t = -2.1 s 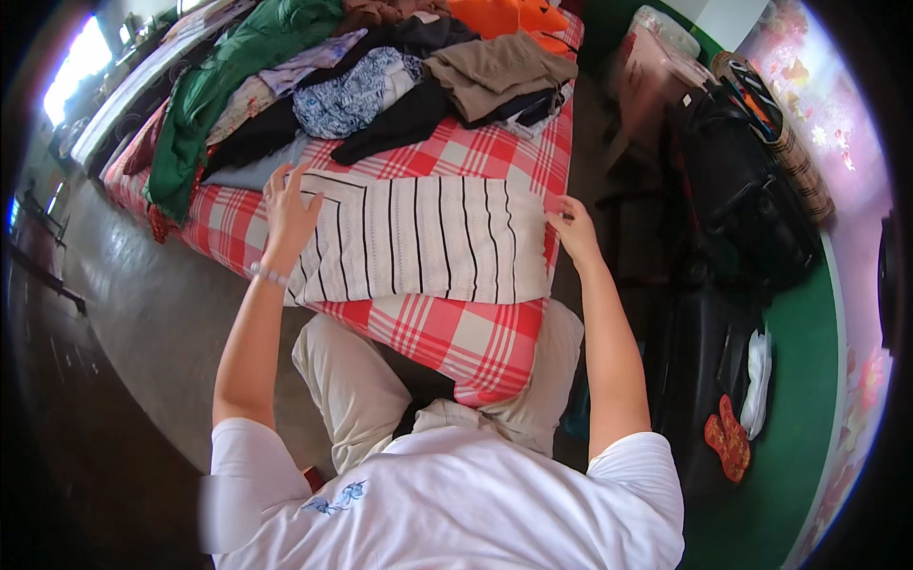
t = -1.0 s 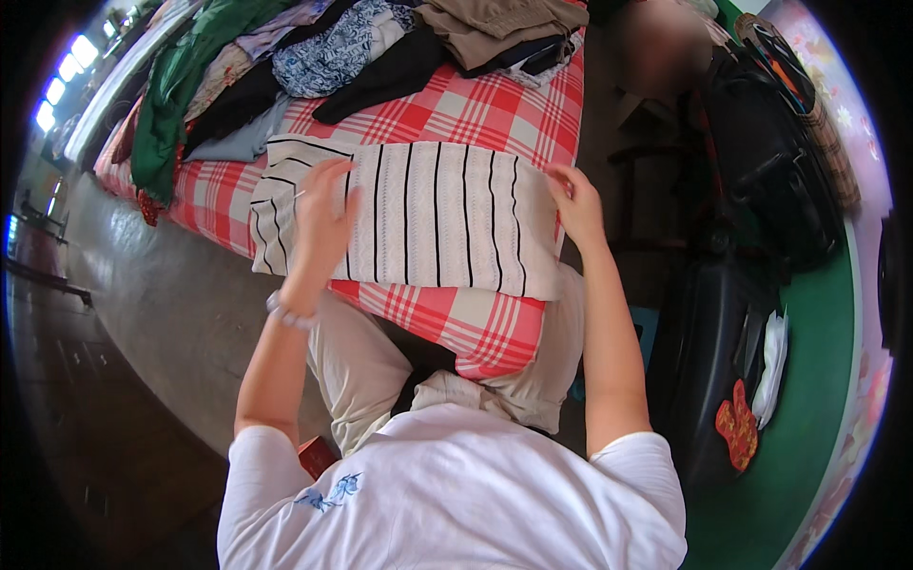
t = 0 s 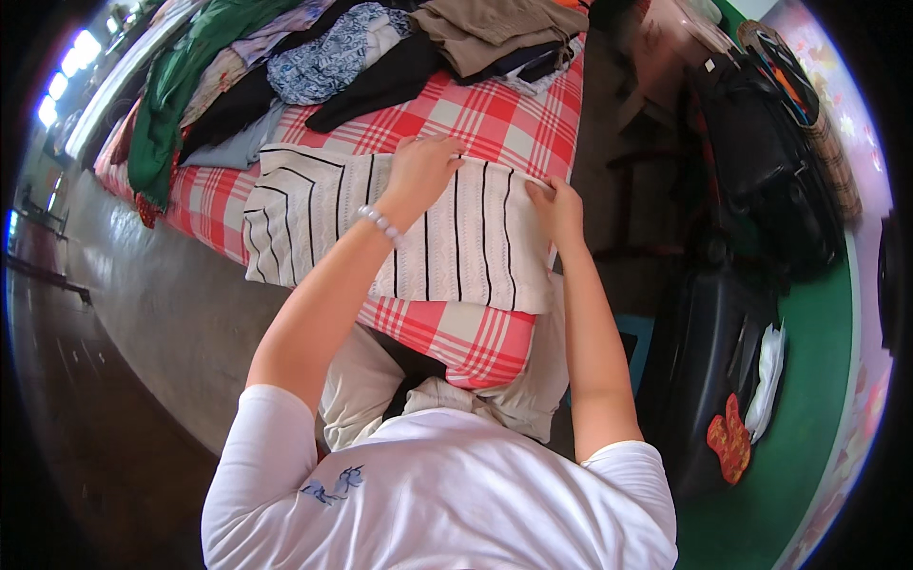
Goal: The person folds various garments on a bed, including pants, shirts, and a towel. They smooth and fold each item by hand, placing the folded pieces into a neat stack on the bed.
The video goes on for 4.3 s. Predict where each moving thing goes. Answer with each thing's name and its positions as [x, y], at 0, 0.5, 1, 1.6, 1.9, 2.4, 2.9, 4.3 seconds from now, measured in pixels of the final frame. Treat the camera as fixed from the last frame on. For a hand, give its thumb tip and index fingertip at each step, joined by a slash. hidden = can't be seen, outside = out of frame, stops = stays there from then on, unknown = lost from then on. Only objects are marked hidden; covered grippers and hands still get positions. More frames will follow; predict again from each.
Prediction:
white knit garment with black stripes: [417, 235] [380, 227] [406, 228] [413, 241] [399, 234] [391, 241] [405, 234] [344, 252]
left hand: [457, 162]/[459, 151] [519, 308]/[517, 268] [535, 290]/[537, 275] [541, 282]/[544, 260] [507, 284]/[519, 280] [511, 299]/[526, 292] [533, 328]/[540, 287] [343, 292]/[341, 281]
right hand: [532, 190]/[543, 185] [535, 197]/[546, 209] [572, 173]/[575, 172] [543, 125]/[548, 114] [472, 169]/[486, 150] [483, 154]/[496, 141] [536, 174]/[538, 169] [348, 171]/[360, 153]

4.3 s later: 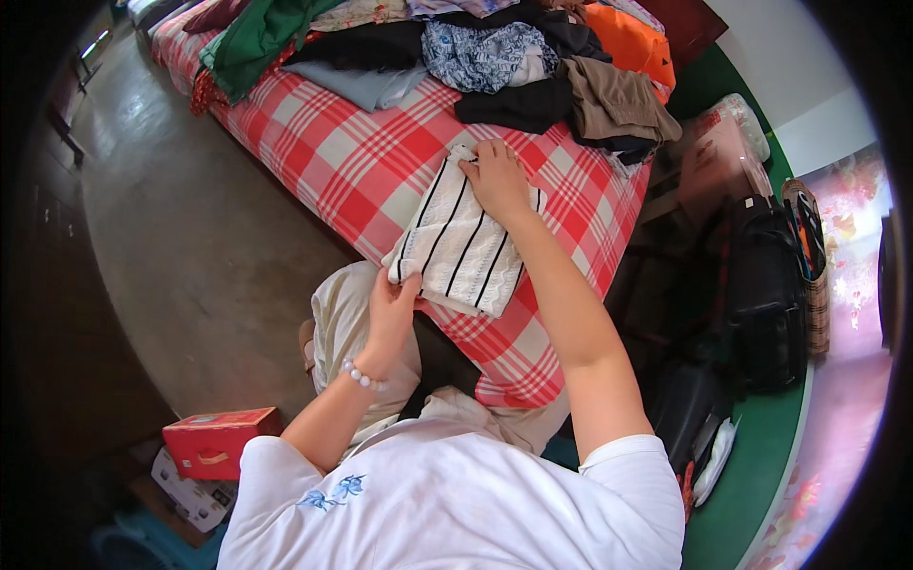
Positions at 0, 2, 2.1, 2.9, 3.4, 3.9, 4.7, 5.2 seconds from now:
white knit garment with black stripes: [464, 242] [474, 232] [476, 232] [603, 79] [613, 91] stops
black T-shirt: [519, 107] [519, 107] [519, 107] [519, 107] [548, 129] [596, 251] [587, 135] [571, 166]
left hand: [416, 276]/[413, 265] [411, 282]/[401, 269] [418, 280]/[407, 264] [589, 127]/[587, 102] [553, 132]/[541, 118] [548, 145]/[541, 149] outside [368, 65]/[384, 71]
right hand: [462, 165]/[477, 154] [486, 198]/[494, 174] [489, 200]/[495, 174] [597, 100]/[603, 92] [601, 123]/[602, 109] [631, 208]/[627, 197] [776, 184]/[773, 182] [714, 254]/[708, 247]

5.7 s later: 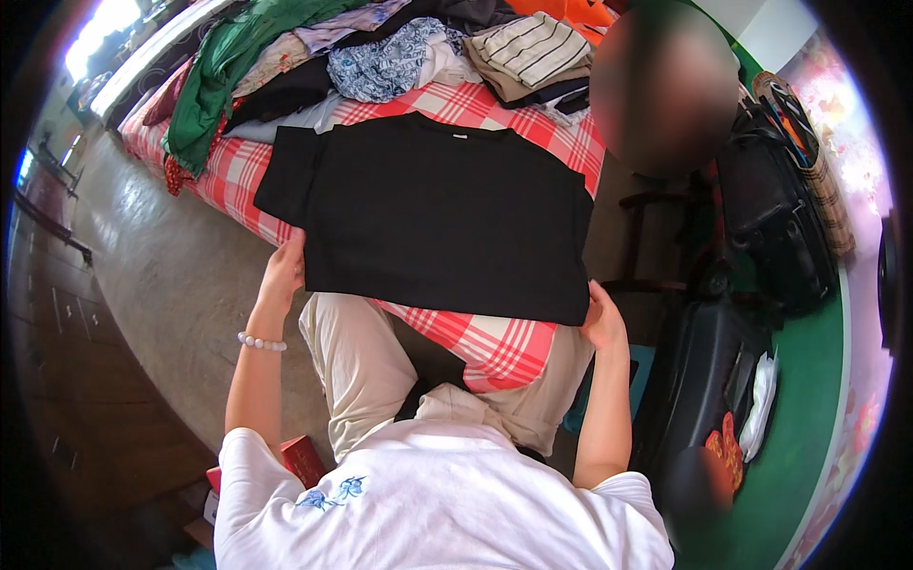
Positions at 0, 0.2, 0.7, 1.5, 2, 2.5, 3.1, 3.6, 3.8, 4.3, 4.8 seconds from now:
black T-shirt: [439, 221] [441, 216] [447, 213] [458, 223] [438, 251] [431, 304] [443, 219] [444, 218] [440, 217] [447, 213] [465, 222]
left hand: [301, 242]/[308, 242] [312, 247]/[299, 235] [551, 316]/[572, 290] [436, 203]/[470, 169] [314, 324]/[318, 298] [236, 383]/[240, 339] [326, 132]/[317, 130] [338, 126]/[327, 123] [340, 131]/[335, 114] [561, 312]/[563, 297] [613, 333]/[617, 322]
right hand: [592, 280]/[577, 277] [596, 259]/[586, 257] [576, 178]/[581, 175] [575, 254]/[569, 248] [646, 346]/[633, 340] [676, 389]/[670, 383] [605, 166]/[608, 165] [575, 167]/[583, 167] [570, 170]/[580, 173] [561, 172]/[572, 177] [623, 177]/[626, 181]

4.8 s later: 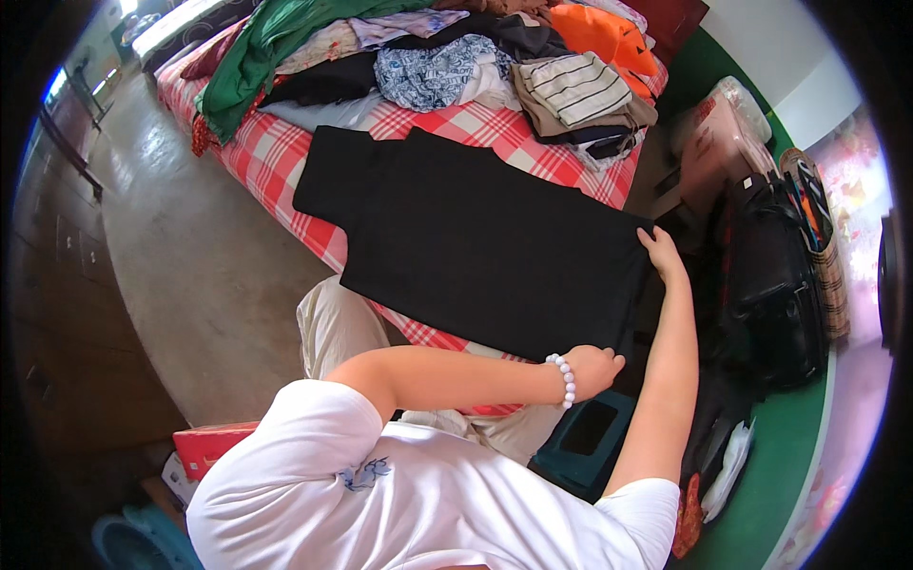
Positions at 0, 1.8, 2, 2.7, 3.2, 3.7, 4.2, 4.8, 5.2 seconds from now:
black T-shirt: [478, 245] [427, 221] [423, 222] [410, 228] [419, 227] [415, 213] [414, 211] [420, 230] [409, 229]
left hand: [600, 380]/[606, 369] [401, 249]/[380, 205] [393, 223]/[374, 188] [357, 220]/[339, 212] [354, 216]/[331, 207] [391, 220]/[372, 185] [410, 256]/[397, 241] [379, 241]/[361, 222] [351, 228]/[341, 230]
right hand: [639, 230]/[641, 234] [445, 150]/[446, 132] [402, 128]/[398, 121] [387, 152]/[386, 135] [414, 135]/[418, 131] [439, 112]/[445, 108] [541, 189]/[506, 167] [417, 169]/[410, 155] [441, 171]/[422, 162]

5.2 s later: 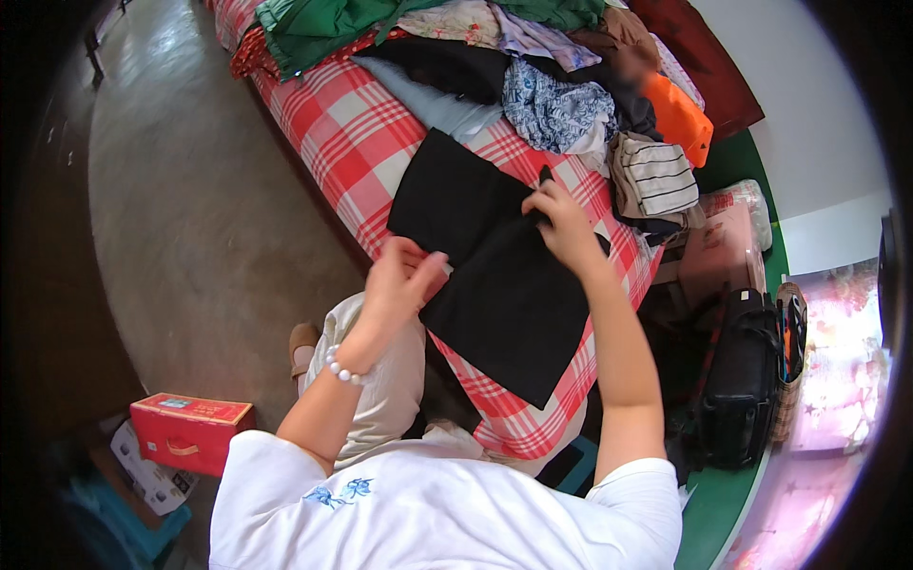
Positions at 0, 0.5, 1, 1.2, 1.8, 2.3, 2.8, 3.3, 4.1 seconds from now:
black T-shirt: [499, 278] [503, 282] [520, 303] [521, 301] [536, 296] [536, 294] [534, 285] [511, 290] [498, 280]
left hand: [441, 258]/[416, 248] [443, 189]/[421, 165] [532, 246]/[538, 232] [517, 267]/[526, 250] [503, 306]/[517, 296] [495, 300]/[494, 275] [521, 331]/[524, 305] [494, 250]/[480, 223] [500, 177]/[489, 169]
right hand: [542, 225]/[531, 210] [561, 265]/[560, 252] [564, 300]/[565, 285] [563, 304]/[566, 291] [561, 323]/[568, 314] [564, 331]/[571, 320] [567, 312]/[577, 301] [551, 226]/[567, 205] [575, 210]/[584, 219]

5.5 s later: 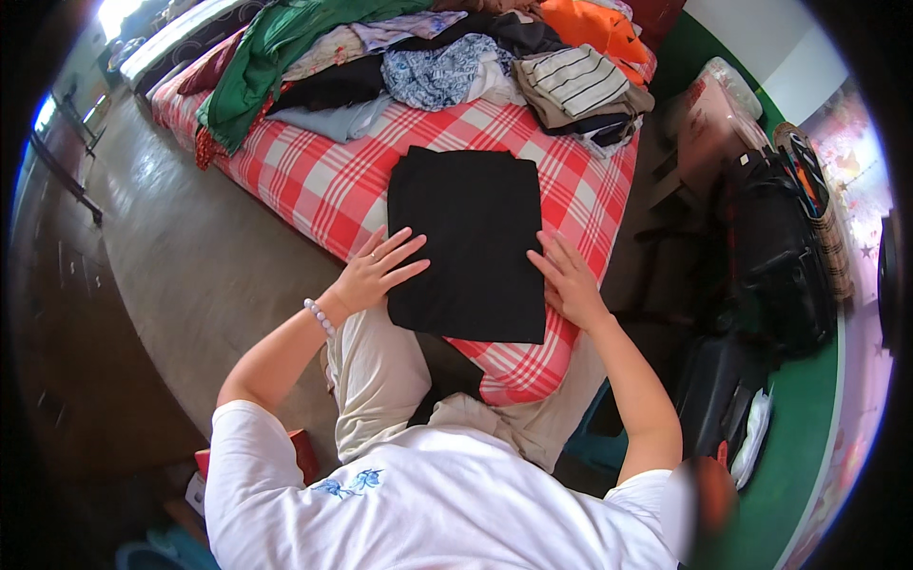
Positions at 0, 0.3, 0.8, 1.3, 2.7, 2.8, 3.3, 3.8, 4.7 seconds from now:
black T-shirt: [465, 245] [464, 227] [464, 186] [468, 187] [581, 57] [584, 67] [571, 81] [576, 70] [576, 70]
blue and white patterned garment: [439, 73] [439, 73] [439, 73] [439, 73] [439, 73] [439, 73] [431, 69] [485, 211] [490, 326]
left hand: [388, 273]/[425, 259] [404, 261]/[424, 239] [409, 187]/[398, 187] [418, 149]/[396, 151] [537, 52]/[516, 20] [557, 66]/[549, 36] [485, 75]/[479, 65] [541, 332]/[544, 320] [455, 200]/[450, 184]
right hand: [550, 288]/[528, 253] [543, 254]/[521, 238] [538, 190]/[541, 202] [526, 159]/[539, 173] [615, 55]/[627, 36] [597, 56]/[607, 33] [575, 84]/[585, 74] [534, 208]/[538, 182] [457, 215]/[462, 175]

